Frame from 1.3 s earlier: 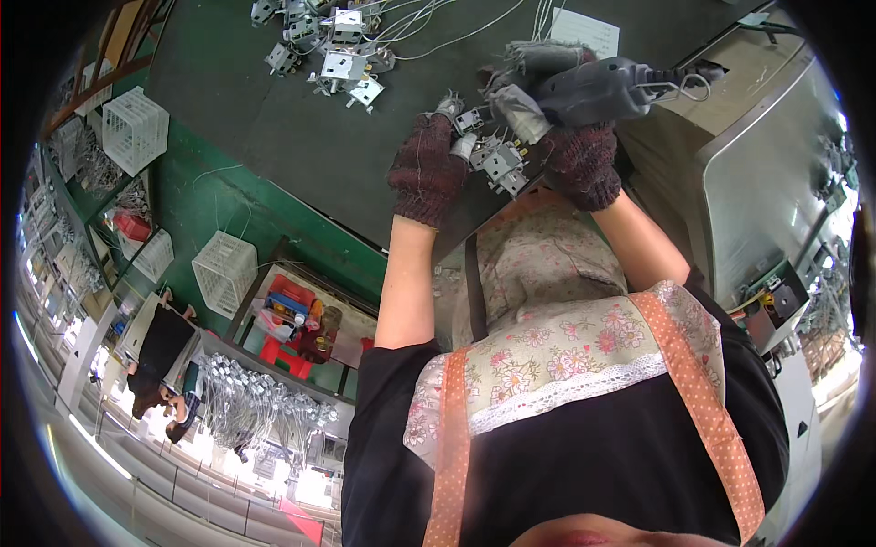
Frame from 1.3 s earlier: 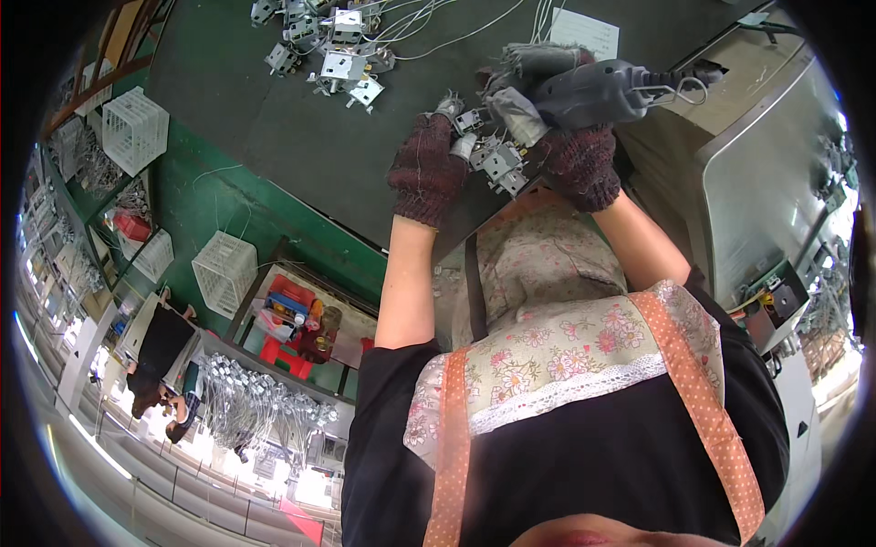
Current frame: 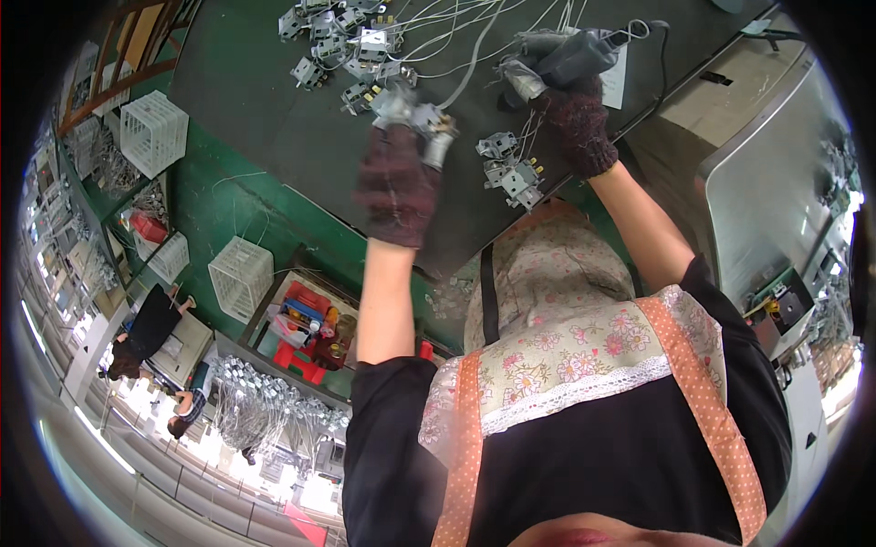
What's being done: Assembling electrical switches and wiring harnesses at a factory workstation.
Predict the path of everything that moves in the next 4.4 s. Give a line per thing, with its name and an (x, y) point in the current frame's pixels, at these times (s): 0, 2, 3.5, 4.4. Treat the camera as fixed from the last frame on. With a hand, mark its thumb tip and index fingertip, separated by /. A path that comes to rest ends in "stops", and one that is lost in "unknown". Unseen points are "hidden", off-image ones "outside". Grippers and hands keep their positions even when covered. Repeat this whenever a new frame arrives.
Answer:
dark gray electric screwdriver: (572, 59) (545, 68) (580, 108) (556, 68)
metal switch with wire: (430, 120) (486, 147) stops
metal switch with wire: (361, 97) (361, 97) (453, 146) (455, 147)
left hand: (435, 137)/(409, 103) (485, 162)/(449, 133) (471, 164)/(452, 139) (470, 166)/(446, 137)
right hand: (516, 75)/(522, 48) (484, 84)/(496, 55) (486, 137)/(475, 120) (482, 98)/(488, 69)

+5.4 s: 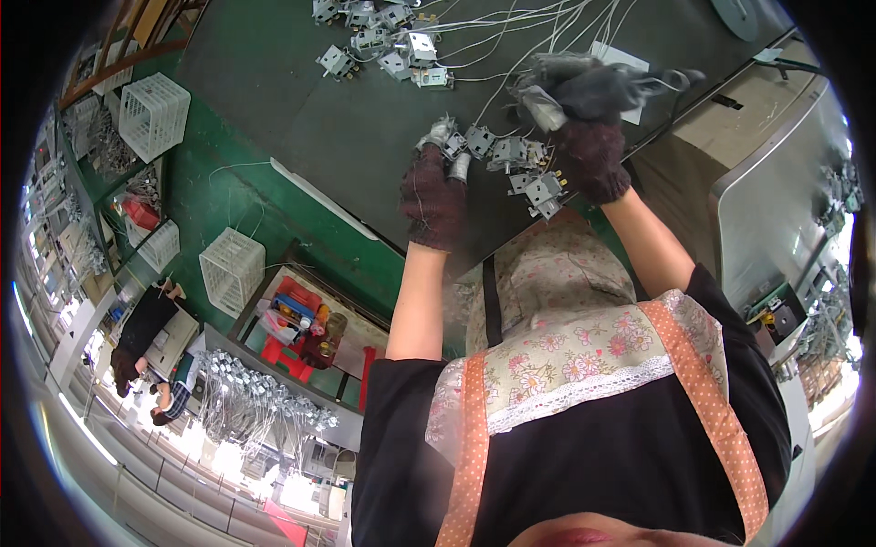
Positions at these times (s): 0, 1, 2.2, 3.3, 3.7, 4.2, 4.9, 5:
dark gray electric screwdriver: (600, 90) (571, 83) (587, 89) (610, 149) (609, 155) (611, 155) (584, 87) (570, 98)
metal switch with wire: (452, 142) (457, 142) (514, 157) hidden hidden hidden hidden hidden
metal switch with wire: (433, 78) (433, 78) (492, 110) (472, 150) (473, 150) (479, 147) (470, 126) (472, 134)
left hand: (464, 157)/(443, 128) (470, 153)/(449, 128) (501, 136)/(469, 97) (452, 128)/(474, 131) (453, 124)/(477, 130) (459, 124)/(482, 131) (457, 118)/(438, 99) (439, 102)/(419, 81)
right hand: (526, 108)/(533, 80) (504, 99)/(493, 82) (522, 101)/(530, 79) (525, 173)/(517, 143) (521, 169)/(520, 141) (530, 161)/(527, 133) (526, 96)/(529, 71) (510, 105)/(520, 77)

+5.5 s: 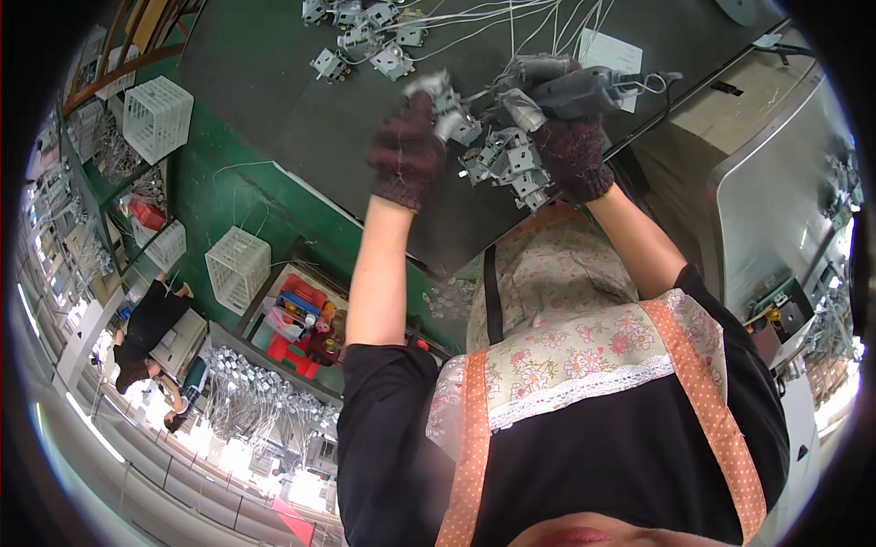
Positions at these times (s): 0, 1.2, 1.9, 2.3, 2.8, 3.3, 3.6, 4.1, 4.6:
dark gray electric screwdriver: (575, 93) (601, 59) (547, 63) (558, 69) (567, 91) (580, 100) (582, 85) stops
metal switch with wire: (442, 97) (458, 109) (457, 123) (457, 123) (457, 123) (457, 123) (457, 123) (457, 123) hidden
metal switch with wire: hidden hidden (345, 48) (406, 99) (417, 114) (416, 112) (421, 114) (445, 125) (445, 125)
metal switch with wire: (393, 62) (393, 62) (393, 62) (393, 62) (393, 62) (393, 62) (393, 62) (393, 62) (422, 85)
left hand: (457, 113)/(441, 85) (478, 121)/(447, 102) (386, 62)/(336, 49) (439, 112)/(407, 93) (452, 127)/(418, 105) (458, 123)/(429, 101) (464, 123)/(433, 101) (452, 117)/(399, 71) (475, 102)/(397, 51)
right hand: (508, 109)/(519, 79) (515, 72)/(506, 44) (490, 84)/(497, 56) (499, 92)/(506, 69) (480, 106)/(472, 78) (492, 107)/(483, 95) (483, 104)/(475, 94) (500, 90)/(515, 66) (506, 90)/(526, 62)

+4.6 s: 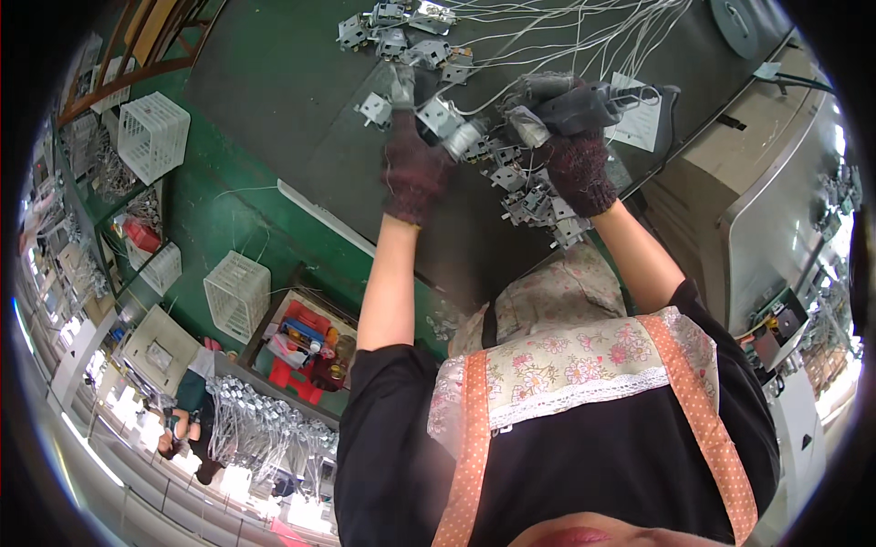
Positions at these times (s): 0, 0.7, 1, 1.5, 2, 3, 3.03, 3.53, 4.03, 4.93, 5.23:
dark gray electric screwdriver: (578, 109) (645, 152) (612, 140) (620, 115) (565, 109) (592, 133) (591, 134) (609, 94) (602, 90) (615, 120) (621, 105)
metal switch with wire: (439, 118) (458, 135) (457, 135) (460, 136) (501, 174) stops
metal switch with wire: (375, 109) (375, 109) (375, 109) (375, 109) (375, 109) (460, 133) (461, 133) (467, 140) (449, 129) hidden hidden
metal switch with wire: (428, 53) (428, 53) (428, 53) (428, 53) (428, 53) (428, 53) (428, 53) (428, 53) (428, 53) (474, 112) (475, 114)
left hand: (482, 130)/(407, 81) (439, 112)/(461, 125) (439, 113)/(463, 124) (443, 116)/(462, 124) (402, 116)/(355, 97) (450, 159)/(440, 125) (450, 160)/(440, 125) (450, 160)/(446, 130) (423, 109)/(405, 62) (473, 124)/(458, 97) (472, 124)/(459, 100)
right hand: (512, 121)/(529, 93) (555, 144)/(555, 106) (525, 150)/(511, 112) (534, 118)/(535, 87) (503, 128)/(513, 110) (504, 141)/(499, 103) (504, 142)/(500, 102) (523, 105)/(523, 76) (546, 90)/(556, 71) (540, 107)/(536, 80) (535, 106)/(542, 78)

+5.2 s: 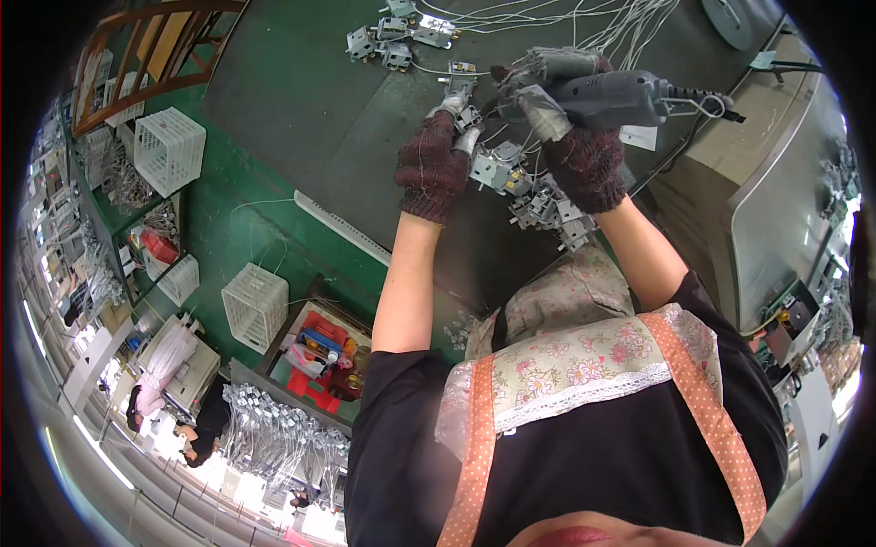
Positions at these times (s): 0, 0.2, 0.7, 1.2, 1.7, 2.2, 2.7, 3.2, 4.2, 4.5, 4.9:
dark gray electric screwdriver: (606, 98) (609, 93) (620, 90) (562, 86) (588, 109) (592, 115) (601, 97) (614, 87) (631, 88) (611, 81) (600, 72)
metal switch with wire: (467, 119) (469, 117) (469, 121) (449, 141) (449, 141) hidden hidden hidden hidden hidden hidden
metal switch with wire: (396, 55) (396, 55) (396, 55) (380, 52) (436, 131) (455, 134) (455, 136) (460, 140) (474, 147) stops
metal switch with wire: (461, 78) (461, 78) (461, 78) (461, 78) (461, 78) (461, 78) (461, 78) (461, 78) (473, 80) (482, 84) (480, 85)
left hand: (471, 130)/(456, 107) (472, 131)/(458, 107) (480, 133)/(459, 112) (395, 80)/(397, 59) (444, 142)/(430, 110) (463, 146)/(443, 118) (465, 148)/(443, 120) (462, 152)/(445, 127) (479, 102)/(470, 74) (474, 110)/(464, 87) (476, 110)/(463, 82)
right hand: (522, 107)/(527, 79) (525, 104)/(532, 74) (539, 89)/(540, 66) (505, 105)/(508, 89) (529, 131)/(522, 97) (537, 117)/(516, 94) (518, 115)/(514, 88) (534, 98)/(527, 76) (572, 122)/(578, 108) (541, 75)/(554, 51) (530, 65)/(546, 42)

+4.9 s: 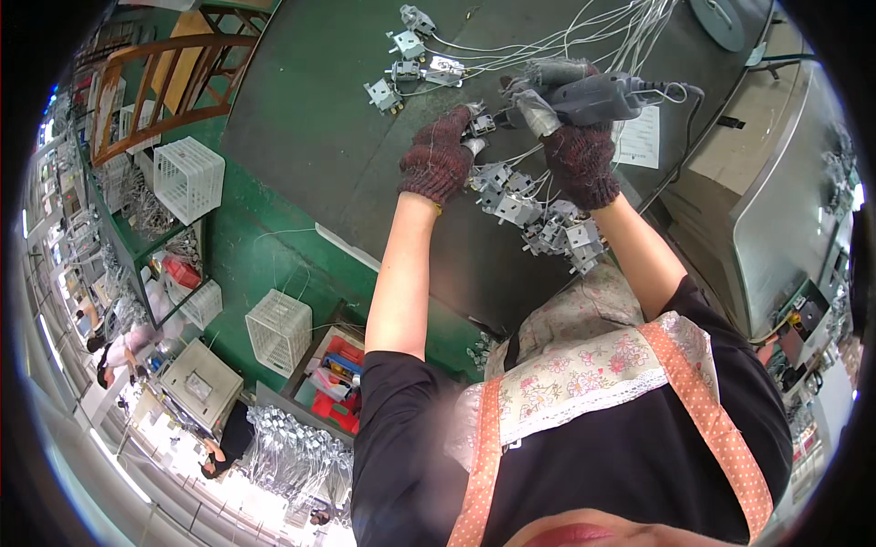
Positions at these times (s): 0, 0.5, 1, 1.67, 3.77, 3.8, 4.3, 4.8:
dark gray electric screwdriver: (591, 100) (608, 91) (570, 92) (576, 77) (547, 92) (551, 95) (553, 99) (604, 110)
metal switch with wire: (382, 96) (382, 96) (374, 89) (412, 132) (440, 143) (440, 143) (440, 143) hidden
metal switch with wire: (405, 71) (405, 71) (405, 71) (405, 71) (405, 71) (405, 71) (385, 68) (458, 133)
left hand: (481, 142)/(468, 116) (488, 154)/(479, 132) (392, 101)/(370, 84) (440, 131)/(426, 114) (460, 180)/(452, 154) (454, 175)/(445, 147) (414, 79)/(392, 57) (468, 146)/(454, 116)
right hand: (524, 100)/(538, 75) (532, 102)/(538, 87) (539, 139)/(542, 128) (565, 109)/(568, 98) (494, 98)/(500, 80) (500, 106)/(506, 88) (496, 108)/(511, 82) (517, 122)/(527, 83)

